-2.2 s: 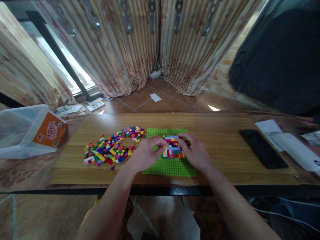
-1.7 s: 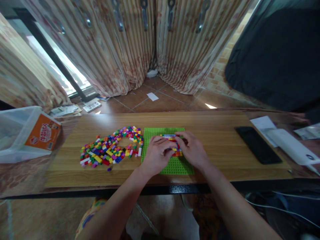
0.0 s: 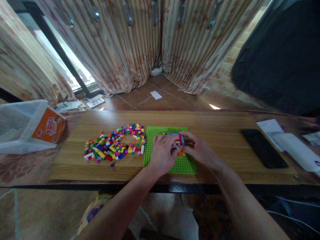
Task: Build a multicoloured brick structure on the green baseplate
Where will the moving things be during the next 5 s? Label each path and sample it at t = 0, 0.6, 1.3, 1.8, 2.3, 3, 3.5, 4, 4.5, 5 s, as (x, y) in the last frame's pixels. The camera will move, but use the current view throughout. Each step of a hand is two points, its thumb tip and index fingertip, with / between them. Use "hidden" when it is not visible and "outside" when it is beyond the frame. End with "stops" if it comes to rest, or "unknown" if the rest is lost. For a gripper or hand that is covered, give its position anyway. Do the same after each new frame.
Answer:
long white brick: (142, 150) (142, 149) (142, 149) (141, 142) (159, 143) (167, 146) (168, 148) (168, 148) (192, 139) (179, 146)
left hand: (176, 150)/(180, 141) (155, 136)/(160, 129) (142, 154)/(143, 148) (141, 147)/(140, 146) (160, 149)/(162, 143) (164, 147)/(168, 148) (167, 147)/(169, 151) (169, 151)/(170, 152) (161, 143)/(161, 144) (161, 144)/(163, 146)
right hand: (180, 147)/(177, 135) (182, 141)/(178, 134) (181, 141)/(178, 134) (181, 140)/(179, 134) (181, 140)/(179, 134) (177, 145)/(173, 140) (172, 147)/(171, 150) (169, 149)/(166, 149) (188, 143)/(192, 144) (179, 149)/(180, 150)

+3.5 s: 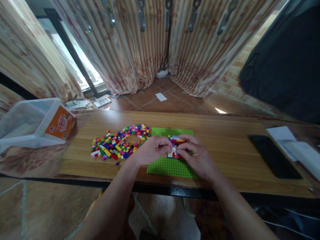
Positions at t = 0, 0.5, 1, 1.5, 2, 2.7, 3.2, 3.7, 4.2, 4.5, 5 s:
long white brick: (173, 150) (174, 150) (198, 143) (184, 148) (180, 145) (150, 153) (147, 154) stops
small purple brick: hidden hidden hidden hidden hidden (146, 152) (149, 143) (170, 143) (175, 149) (178, 153) (178, 152)
left hand: (172, 149)/(174, 153) (174, 153)/(175, 154) (166, 145)/(167, 146) (166, 145)/(168, 148) (146, 141)/(146, 141) (140, 153)/(145, 154) (146, 145)/(150, 147) (170, 145)/(171, 146) (175, 154)/(177, 158) (175, 160)/(180, 163) (177, 161)/(180, 164)
right hand: (177, 149)/(176, 152) (174, 151)/(171, 151) (194, 146)/(198, 148) (185, 152)/(186, 152) (183, 150)/(182, 150) (152, 157)/(152, 162) (154, 152)/(150, 154) (171, 145)/(169, 144) (184, 146)/(182, 147) (180, 151)/(179, 151) (183, 148)/(183, 147)

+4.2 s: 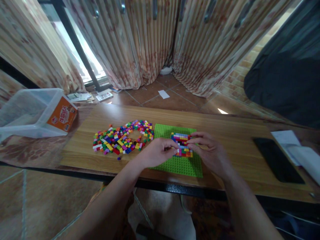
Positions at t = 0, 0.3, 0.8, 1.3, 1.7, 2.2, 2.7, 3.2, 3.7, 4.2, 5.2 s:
small red brick: hidden hidden hidden hidden hidden hidden (144, 144) (155, 142) (184, 144) stops
left hand: (178, 152)/(180, 155) (179, 158)/(183, 161) (180, 158)/(183, 161) (181, 158)/(183, 163) (182, 158)/(184, 162) (150, 143)/(152, 144) (140, 146)/(145, 147) (154, 144)/(156, 145) (180, 147)/(182, 149) (184, 146)/(186, 146) (183, 146)/(182, 144)
right hand: (188, 144)/(186, 145) (183, 149)/(182, 149) (186, 146)/(186, 145) (184, 146)/(186, 144) (184, 146)/(185, 145) (181, 154)/(182, 136) (181, 155)/(179, 138) (182, 152)/(183, 135) (181, 151)/(182, 135) (182, 152)/(181, 135) (187, 142)/(185, 133)

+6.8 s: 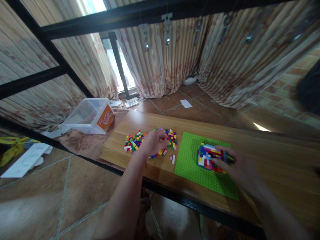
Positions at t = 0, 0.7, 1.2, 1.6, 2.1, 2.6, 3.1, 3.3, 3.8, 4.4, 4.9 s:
small dark purple brick: hidden (164, 141) (198, 155) (210, 159) (208, 156) (207, 157) hidden hidden hidden hidden hidden
left hand: (169, 141)/(168, 143) (162, 144)/(162, 148) (199, 156)/(205, 159) (207, 160)/(215, 160) (205, 158)/(212, 151) (205, 158)/(213, 151) (206, 160)/(213, 153) (198, 152)/(205, 147) (165, 146)/(167, 146) (160, 147)/(163, 146) (164, 145)/(166, 145)
right hand: (213, 158)/(213, 149) (215, 156)/(214, 148) (219, 156)/(216, 147) (220, 156)/(217, 147) (218, 156)/(217, 147) (212, 157)/(216, 143) (212, 157)/(214, 143) (211, 156)/(215, 144) (208, 164)/(212, 147) stops

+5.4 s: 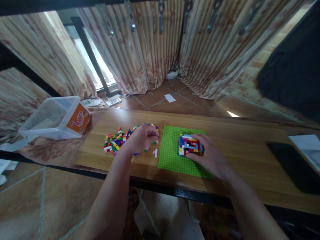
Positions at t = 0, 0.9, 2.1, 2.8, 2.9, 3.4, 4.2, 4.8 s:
small dark brick: (158, 137) (182, 149) (183, 148) (180, 144) (178, 143) (182, 148) stops
left hand: (157, 139)/(159, 141) (182, 148)/(184, 151) (183, 150)/(184, 150) (178, 146)/(183, 146) (177, 144)/(181, 146) (182, 148)/(183, 151) stops

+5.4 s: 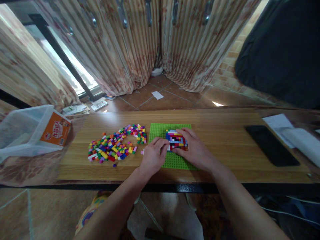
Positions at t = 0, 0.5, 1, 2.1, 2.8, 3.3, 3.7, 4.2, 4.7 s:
small pink brick: hidden hidden hidden hidden hidden hidden (138, 139) (162, 143) (166, 144)
left hand: (167, 144)/(170, 147) (167, 146)/(169, 148) (167, 145)/(170, 148) (168, 145)/(168, 144) (142, 144)/(145, 145) (127, 146)/(132, 147) (136, 141)/(139, 143) (161, 145)/(163, 147) (164, 145)/(165, 147)
right hand: (173, 148)/(175, 131) (173, 148)/(175, 131) (173, 148)/(175, 131) (171, 141)/(175, 129) stops

